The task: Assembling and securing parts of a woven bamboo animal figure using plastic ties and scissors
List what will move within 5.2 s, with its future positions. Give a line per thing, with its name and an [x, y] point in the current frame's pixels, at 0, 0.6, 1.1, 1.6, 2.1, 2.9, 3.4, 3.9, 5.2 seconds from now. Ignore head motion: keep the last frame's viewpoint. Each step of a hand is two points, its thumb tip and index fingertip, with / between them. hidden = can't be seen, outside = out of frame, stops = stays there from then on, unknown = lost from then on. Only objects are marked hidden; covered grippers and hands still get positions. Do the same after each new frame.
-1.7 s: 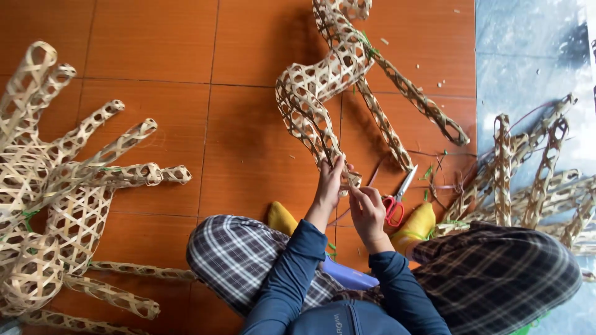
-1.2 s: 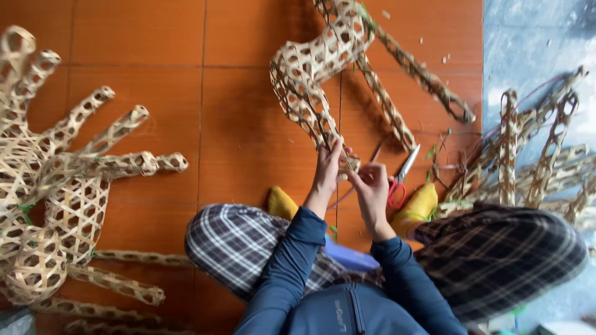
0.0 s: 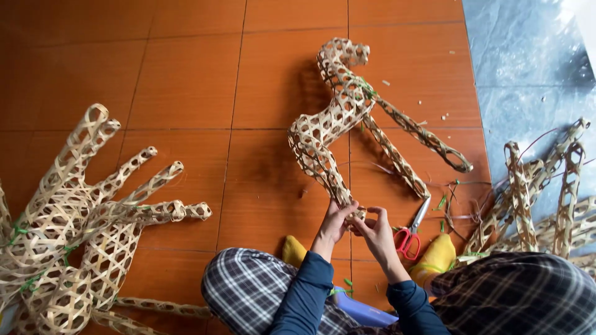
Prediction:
left hand: [357, 202]/[344, 191] [355, 199]/[350, 197] [358, 203]/[354, 195] [357, 200]/[353, 198] [358, 202]/[353, 198] [355, 203]/[353, 195] [358, 202]/[343, 195] [356, 202]/[330, 190] [344, 193]/[326, 193]
right hand: [353, 217]/[367, 209] [357, 216]/[359, 231] [359, 218]/[356, 228] [358, 218]/[360, 230] [358, 218]/[358, 228] [371, 206]/[355, 213] [354, 212]/[353, 213] [352, 213]/[353, 214] [349, 202]/[350, 202]

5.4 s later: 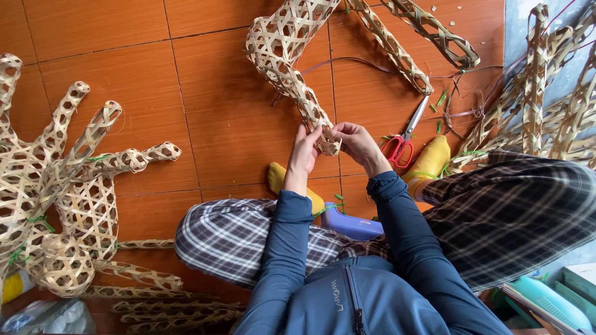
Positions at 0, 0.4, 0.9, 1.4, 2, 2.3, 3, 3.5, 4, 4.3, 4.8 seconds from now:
woven bamboo animal figure: [296, 21] [293, 20] [299, 21] [295, 43] [296, 45] [295, 44] [295, 41] [278, 30] [281, 36] [285, 35] [284, 32]
left hand: [321, 124]/[304, 119] [317, 118]/[316, 119] [318, 118]/[321, 127] [321, 128]/[321, 129] [320, 130]/[313, 131] [319, 131]/[313, 130] [319, 125]/[319, 134] [297, 117]/[307, 122] [304, 121]/[308, 125] [309, 129]/[302, 126] [313, 126]/[313, 134]
right hand: [330, 131]/[332, 132] [351, 134]/[347, 133] [338, 136]/[342, 146] [338, 154]/[338, 149] [328, 167]/[338, 147] [329, 167]/[336, 149] [322, 166]/[331, 153] [331, 157]/[332, 137] [330, 137]/[325, 139] [321, 135]/[321, 138] [320, 132]/[320, 132]

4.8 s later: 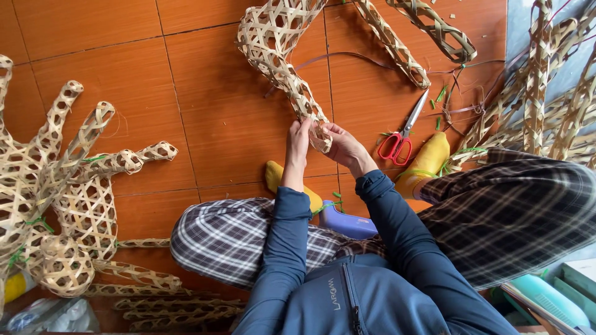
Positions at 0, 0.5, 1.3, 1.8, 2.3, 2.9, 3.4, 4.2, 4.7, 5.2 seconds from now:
woven bamboo animal figure: [284, 20] [290, 14] [342, 21] [342, 23] [336, 16] [329, 8] [323, 2] [341, 20] [329, 15] [334, 16]
green plastic tie strip: hidden hidden hidden hidden hidden [486, 161] [486, 161] [459, 133] [469, 132] [459, 162]
left hand: [314, 118]/[315, 126] [306, 103]/[279, 91] [350, 142]/[346, 141] [357, 139]/[350, 144] [356, 136]/[352, 139] [346, 133]/[342, 135] [340, 130]/[337, 132] [346, 131]/[348, 134] stops
right hand: [321, 124]/[321, 124] [322, 128]/[322, 125] [348, 135]/[351, 129] [363, 137]/[363, 127] [347, 156]/[355, 143] [398, 161]/[401, 142] [373, 191]/[374, 190] [426, 111]/[430, 104] [410, 150]/[411, 153] [370, 144]/[365, 137]

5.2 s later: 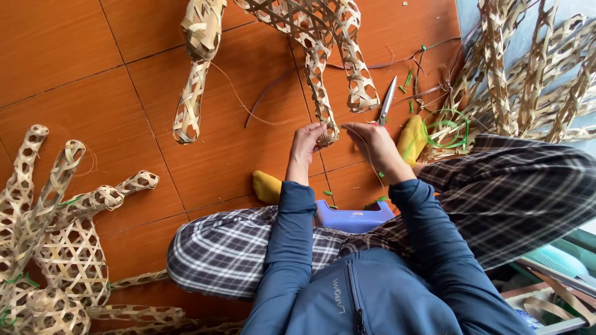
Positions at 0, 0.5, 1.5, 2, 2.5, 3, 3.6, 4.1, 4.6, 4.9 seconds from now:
woven bamboo animal figure: [289, 15] [279, 3] [294, 5] outside [294, 0] [293, 2] outside outside stops
green plastic tie strip: [436, 135] [397, 146] [358, 179] [360, 174] [365, 151] [347, 136] [345, 139] [346, 135] [341, 142] [357, 132]
left hand: [325, 125]/[325, 124] [331, 125]/[333, 126] [322, 127]/[321, 128] [321, 119]/[319, 125] [332, 114]/[333, 119] [332, 121]/[333, 118] [334, 118]/[324, 120] [334, 123]/[327, 125] [334, 126]/[331, 121] [336, 123]/[334, 114]
right hand: [348, 135]/[343, 128] [333, 133]/[337, 134] [335, 124]/[345, 138] [341, 118]/[335, 117] [338, 119]/[329, 108] [336, 116]/[325, 107] [333, 127]/[334, 125] [332, 130]/[326, 117] [330, 128]/[326, 122] [331, 124]/[325, 122]

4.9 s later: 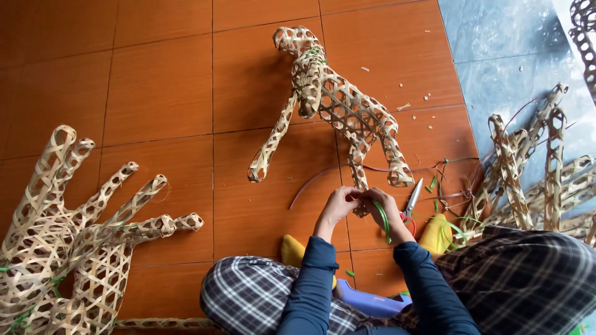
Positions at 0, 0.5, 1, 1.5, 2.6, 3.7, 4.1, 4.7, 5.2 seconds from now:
woven bamboo animal figure: [343, 104] [351, 108] [360, 108] [362, 115] [366, 120] [375, 116] [377, 117] [377, 125] [378, 120]
green plastic tie strip: [383, 216] [390, 221] [388, 222] [378, 222] [381, 222] [354, 214] [362, 208] [348, 221] [356, 222]
left hand: [365, 203]/[365, 196] [360, 192]/[361, 193] [364, 193]/[361, 190] [366, 209]/[369, 202] [348, 210]/[352, 206] [330, 198]/[330, 200] [349, 194]/[346, 198] [341, 195]/[344, 202] [344, 217]/[346, 214]
right hand: [361, 203]/[357, 199] [369, 198]/[369, 194] [366, 198]/[367, 196] [362, 200]/[363, 196] [356, 209]/[357, 202] [353, 213]/[358, 212] [356, 208]/[356, 210] [351, 217]/[353, 216] [352, 211]/[353, 211]

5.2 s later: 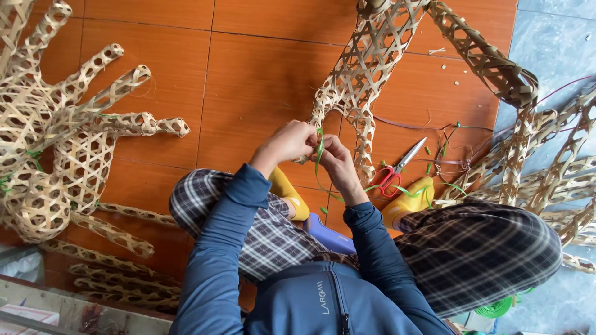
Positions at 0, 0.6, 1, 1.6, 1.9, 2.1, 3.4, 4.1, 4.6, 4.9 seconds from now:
woven bamboo animal figure: [372, 51] [370, 58] [371, 57] [369, 56] [367, 58] [366, 60] [349, 33] [329, 25] [330, 21] [327, 26]
green plastic tie strip: [319, 160] [340, 130] [341, 152] [322, 176] [319, 176] [314, 178] [338, 181] [354, 170] [351, 172] [350, 167]
left hand: [309, 152]/[311, 150] [315, 149]/[316, 148] [308, 142]/[315, 139] [301, 142]/[304, 140] [307, 146]/[305, 142] [302, 145]/[303, 141] [350, 131]/[349, 132] [352, 139]/[345, 130] [355, 131]/[351, 129] [349, 130]/[344, 129]
right hand: [317, 147]/[318, 147] [316, 145]/[316, 146] [313, 146]/[312, 145] [311, 145]/[309, 142] [310, 143]/[308, 142] [311, 144]/[309, 143] [337, 159]/[337, 164] [352, 150]/[359, 126] [355, 151]/[377, 126] [350, 155]/[374, 127]

